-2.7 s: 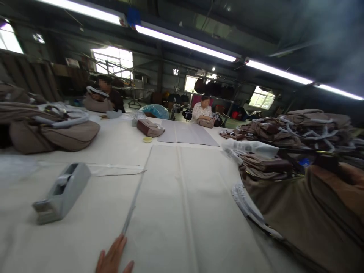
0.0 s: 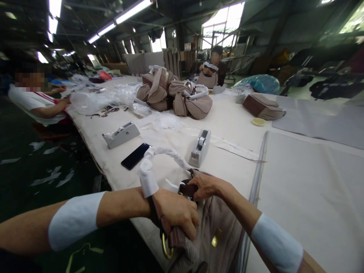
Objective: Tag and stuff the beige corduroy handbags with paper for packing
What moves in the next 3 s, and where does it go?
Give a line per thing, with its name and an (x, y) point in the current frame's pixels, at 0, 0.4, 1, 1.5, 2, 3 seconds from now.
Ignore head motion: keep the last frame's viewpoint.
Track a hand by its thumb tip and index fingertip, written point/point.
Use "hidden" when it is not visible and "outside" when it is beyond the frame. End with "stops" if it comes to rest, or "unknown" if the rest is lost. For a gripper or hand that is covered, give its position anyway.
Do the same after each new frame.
beige corduroy handbag: (210, 234) (201, 225) (197, 223) (186, 222) (192, 221) (191, 208)
coiled dark brown strap: (188, 188) (202, 182) (205, 177) stops
white packing paper sheet: (313, 197) (313, 197) (313, 197) (313, 197) (313, 197) outside
left hand: (185, 263)/(178, 244) (181, 166)/(183, 168) (182, 200)/(186, 205) (181, 194)/(186, 200) (188, 191)/(194, 195) (335, 214)/(317, 221)
right hand: (198, 201)/(195, 198) (205, 191)/(204, 188) (237, 216)/(238, 205) (188, 197)/(184, 196) (284, 271)/(285, 269) outside

